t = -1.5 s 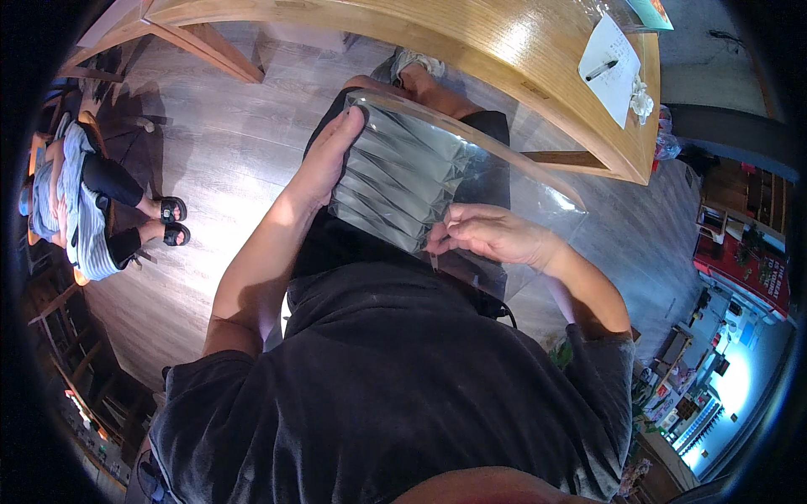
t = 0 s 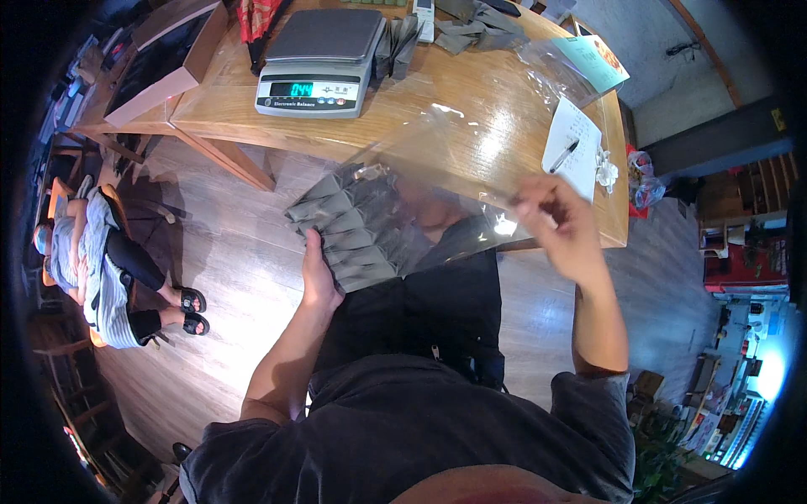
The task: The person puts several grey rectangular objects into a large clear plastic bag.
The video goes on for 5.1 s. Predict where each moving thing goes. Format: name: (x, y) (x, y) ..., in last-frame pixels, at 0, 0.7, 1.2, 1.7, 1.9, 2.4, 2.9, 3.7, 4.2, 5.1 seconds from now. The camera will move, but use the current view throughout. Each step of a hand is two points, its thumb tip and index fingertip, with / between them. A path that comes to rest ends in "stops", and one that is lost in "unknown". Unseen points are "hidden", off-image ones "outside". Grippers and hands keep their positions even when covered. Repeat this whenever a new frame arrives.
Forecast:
large clear plastic bag of grey packets: (406, 208) (391, 198) (407, 203) (424, 237) (422, 243) (425, 246) (429, 250) (433, 256) (434, 258) (430, 244)
grey packet with gold print: (409, 45) (397, 43) (528, 115) (556, 245) (534, 248) (500, 270) (499, 281) (490, 287) (481, 295) (480, 286)
left hand: (308, 228)/(341, 217) (303, 228)/(337, 215) (309, 226)/(339, 214) (331, 239)/(344, 221) (332, 241)/(344, 219) unknown
right hand: (522, 208)/(523, 188) (412, 63)/(425, 62) (550, 101)/(541, 98) (580, 228)/(571, 234) (571, 226)/(554, 231) (540, 257)/(528, 266) (551, 266)/(544, 271) (539, 272)/(528, 272) (534, 289)/(531, 288) (539, 289)/(531, 276)

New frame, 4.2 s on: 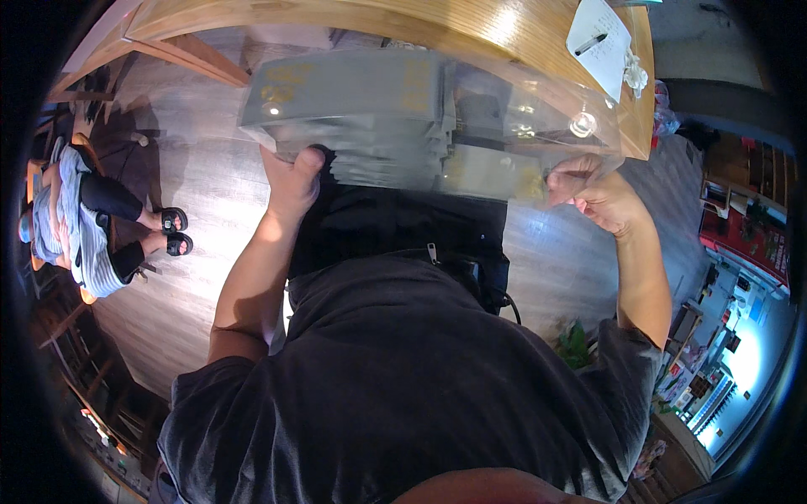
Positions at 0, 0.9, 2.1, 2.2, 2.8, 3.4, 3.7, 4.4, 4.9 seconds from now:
large clear plastic bag of grey packets: (435, 126) (430, 113) (348, 30) (348, 30) (382, 40) (433, 92) (428, 96) (456, 134) (458, 156)
grey packet with gold print: (497, 175) (492, 166) (437, 55) (437, 55) (478, 86) (496, 169) (496, 174) (498, 217) (494, 237)
grey packet with gold print: hidden hidden outside outside outside (653, 240) (596, 329) (606, 281) (612, 266)
left hand: (306, 155)/(313, 111) (299, 141)/(298, 101) (230, 121)/(257, 91) (229, 122)/(256, 91) (241, 122)/(269, 82) (269, 126)/(298, 84) (280, 119)/(304, 78) (303, 132)/(323, 86) (306, 146)/(333, 91)
right hand: (556, 180)/(550, 180) (561, 182)/(549, 166) outside outside outside (691, 229)/(670, 203) (636, 329)/(629, 273) (567, 305)/(616, 277) (619, 305)/(640, 272)

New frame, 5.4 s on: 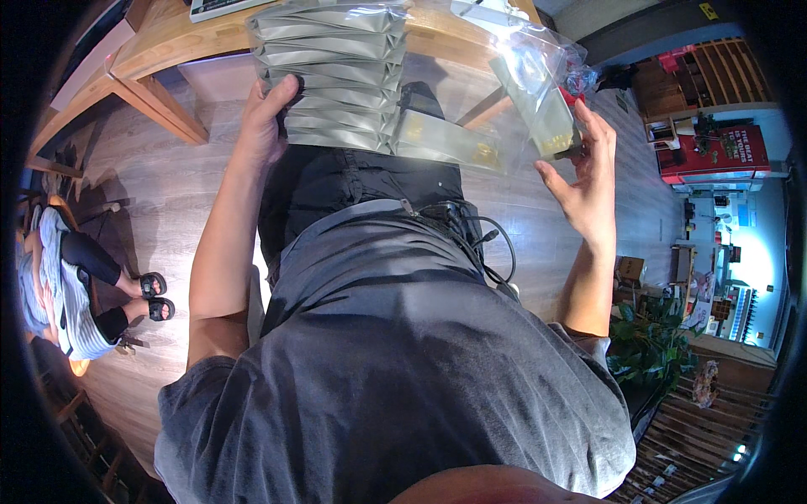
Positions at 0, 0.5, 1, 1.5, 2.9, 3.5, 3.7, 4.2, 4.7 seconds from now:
large clear plastic bag of grey packets: (406, 78) (416, 90) (418, 87) (409, 77) (329, 54) (316, 61) (320, 61) (349, 83) (348, 96)
grey packet with gold print: (451, 141) (455, 160) (454, 159) (455, 150) (381, 105) (382, 90) (388, 91) (401, 123) (408, 137)
grey packet with gold print: (537, 106) (496, 114) (464, 139) (460, 128) (374, 82) (375, 72) (378, 72) (396, 103) (405, 116)
grey packet with gold print: hidden hidden hidden hidden outside outside outside (515, 20) (487, 21)
left hand: (292, 78)/(302, 59) (298, 80)/(311, 62) (301, 77)/(312, 59) (290, 67)/(318, 62) (230, 103)/(259, 89) (236, 103)/(263, 91) (236, 106)/(261, 95) (255, 116)/(259, 108) (256, 120)/(262, 111)
right hand: (542, 163)/(576, 104) (534, 156)/(556, 111) (520, 174)/(514, 142) (543, 175)/(527, 146) outside outside outside (561, 44)/(560, 40) (528, 58)/(538, 53)

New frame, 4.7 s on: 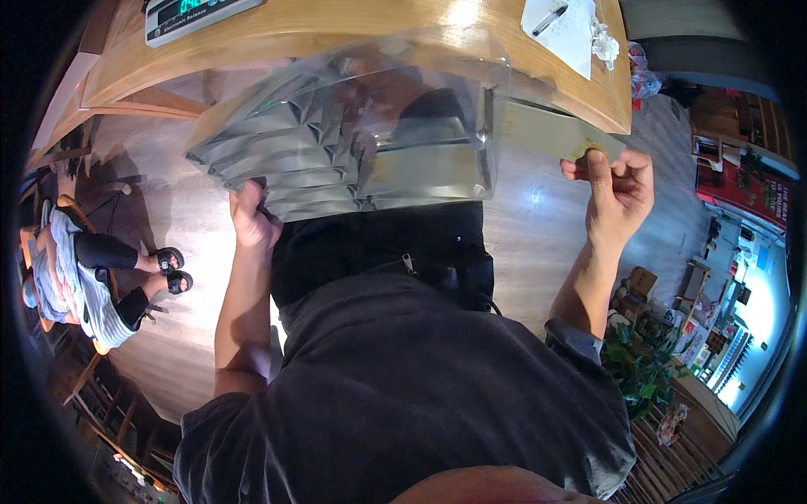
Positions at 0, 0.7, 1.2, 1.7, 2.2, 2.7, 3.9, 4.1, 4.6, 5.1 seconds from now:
large clear plastic bag of grey packets: (359, 136) (368, 142) (367, 139) (368, 136) (357, 125) (322, 91) (336, 102) (351, 110) (364, 133) (367, 137)
grey packet with gold print: (426, 198) (430, 199) (429, 197) (434, 194) (432, 188) (407, 155) (417, 159) (425, 174) (434, 197) (436, 200)
grey packet with gold print: (426, 169) (411, 185) (426, 187) (434, 185) (428, 178) (402, 138) (417, 149) (424, 162) (434, 188) (436, 192)
grey packet with gold print: (561, 135) (454, 160) (431, 167) (428, 166) (425, 152) (388, 107) (406, 122) (421, 133) (435, 163) (434, 171)
grey packet with gold print: outside outside outside outside outside outside (579, 102) (580, 132) (523, 125) (517, 131)
left hand: (247, 187)/(257, 152) (259, 204)/(256, 161) (252, 203)/(251, 162) (253, 192)/(250, 149) (250, 186)/(253, 140) (214, 181)/(240, 138) (235, 183)/(234, 142) (244, 181)/(244, 141) (255, 194)/(253, 150) (264, 198)/(257, 152)
right hand: (597, 155)/(613, 152) (535, 149)/(535, 154) (558, 141)/(513, 174) (570, 150)/(511, 159) (574, 144)/(509, 160) outside (625, 116)/(631, 85) (610, 154)/(632, 131) (572, 138)/(571, 109) (577, 134)/(569, 119)

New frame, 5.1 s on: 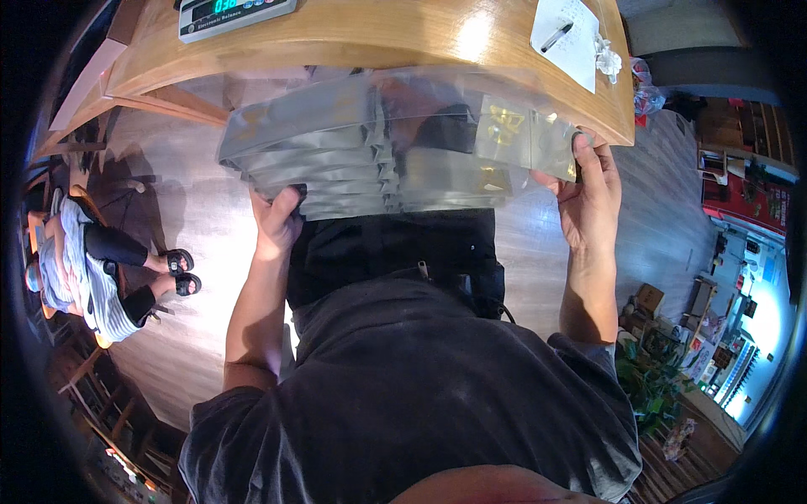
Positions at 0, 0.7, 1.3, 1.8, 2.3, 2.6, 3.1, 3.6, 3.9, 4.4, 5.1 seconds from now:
large clear plastic bag of grey packets: (388, 141) (386, 142) (385, 133) (363, 116) (350, 111) (352, 115) (360, 112) (379, 122) (386, 142) (392, 147) (406, 179)
grey packet with gold print: (451, 203) (451, 200) (446, 198) (433, 180) (425, 166) (428, 162) (434, 168) (442, 186) (443, 214) (447, 222) (443, 256)
grey packet with gold print: (451, 195) (451, 192) (446, 187) (430, 166) (422, 153) (425, 149) (432, 159) (441, 176) (444, 204) (449, 213) (445, 242)
grey packet with gold print: (451, 173) (451, 183) (446, 170) (427, 153) (416, 141) (422, 138) (429, 146) (440, 165) (444, 191) (451, 201) (447, 228)
grey packet with gold print: (527, 137) (452, 159) (444, 144) (419, 122) (403, 111) (409, 109) (419, 118) (440, 139) (450, 164) (453, 176) (448, 216)
grey packet with gold print: hidden hidden hidden hidden outside outside (581, 43) (600, 179) (559, 171) (545, 162) (451, 197)
left hand: (288, 192)/(282, 150) (280, 187)/(281, 145) (274, 162)/(299, 135) (253, 171)/(281, 136) (251, 176)/(270, 149) (257, 176)/(270, 149) (257, 175)/(268, 141) (270, 176)/(277, 139) (271, 181)/(282, 140) (279, 185)/(288, 142) (292, 174)/(320, 148)
right hand: (582, 139)/(574, 127) (580, 149)/(538, 158) (582, 166)/(565, 128) (558, 13)/(553, 0) outside outside (606, 71)/(631, 57) (605, 164)/(614, 129) (568, 175)/(583, 126) (585, 162)/(577, 133) (505, 254)/(482, 197)

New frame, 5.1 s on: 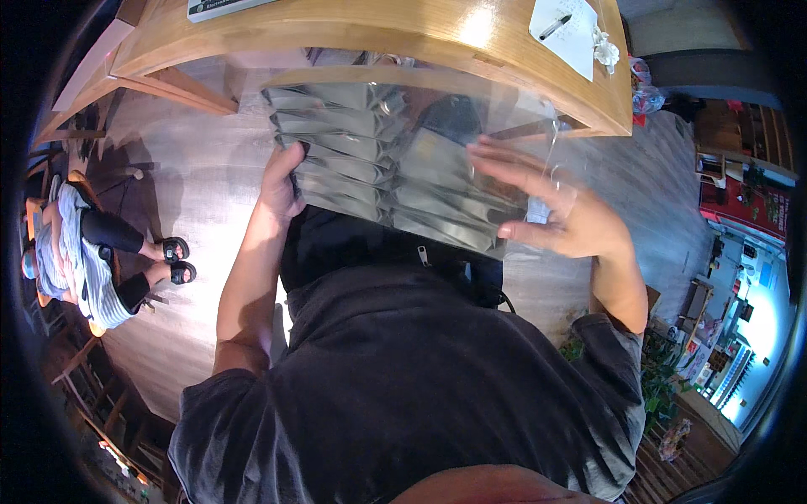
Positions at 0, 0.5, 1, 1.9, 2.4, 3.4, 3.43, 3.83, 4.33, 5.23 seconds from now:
large clear plastic bag of grey packets: (406, 157) (412, 160) (395, 130) (336, 55) (316, 99) (361, 125) (361, 128) (359, 136) (375, 143) (370, 139)
grey packet with gold print: (441, 236) (439, 246) (419, 208) (411, 108) (404, 144) (434, 181) (434, 184) (433, 199) (440, 212) (432, 213)
grey packet with gold print: (444, 222) (444, 230) (419, 194) (409, 96) (398, 131) (433, 170) (432, 174) (433, 189) (442, 204) (431, 203)
grey packet with gold print: (446, 208) (449, 216) (421, 179) (407, 85) (392, 119) (431, 159) (431, 163) (433, 179) (444, 195) (431, 192)
grey packet with gold print: (448, 193) (451, 202) (421, 166) (407, 75) (388, 108) (429, 148) (429, 152) (431, 168) (446, 186) (430, 181)
grey packet with gold print: (451, 166) (444, 179) (423, 142) (403, 51) (380, 80) (426, 123) (426, 127) (428, 140) (428, 150) (429, 169)
grey packet with gold print: hidden hidden hidden outside outside (614, 103) (606, 104) (558, 98) (483, 134) (428, 144)
left hand: (293, 148)/(321, 126) (295, 142)/(326, 126) (277, 139)/(312, 123) (223, 129)/(232, 98) (203, 186)/(225, 149) (247, 191)/(258, 158) (245, 191)/(260, 158) (239, 198)/(255, 162) (258, 205)/(264, 169) (249, 192)/(266, 158)
right hand: (506, 225)/(483, 166) (488, 196)/(453, 169) (554, 150)/(578, 71) (523, 28)/outside outside (650, 142)/(664, 111) (645, 148)/(661, 117) (607, 136)/(608, 93) (562, 129)/(557, 124) (632, 130)/(584, 107)

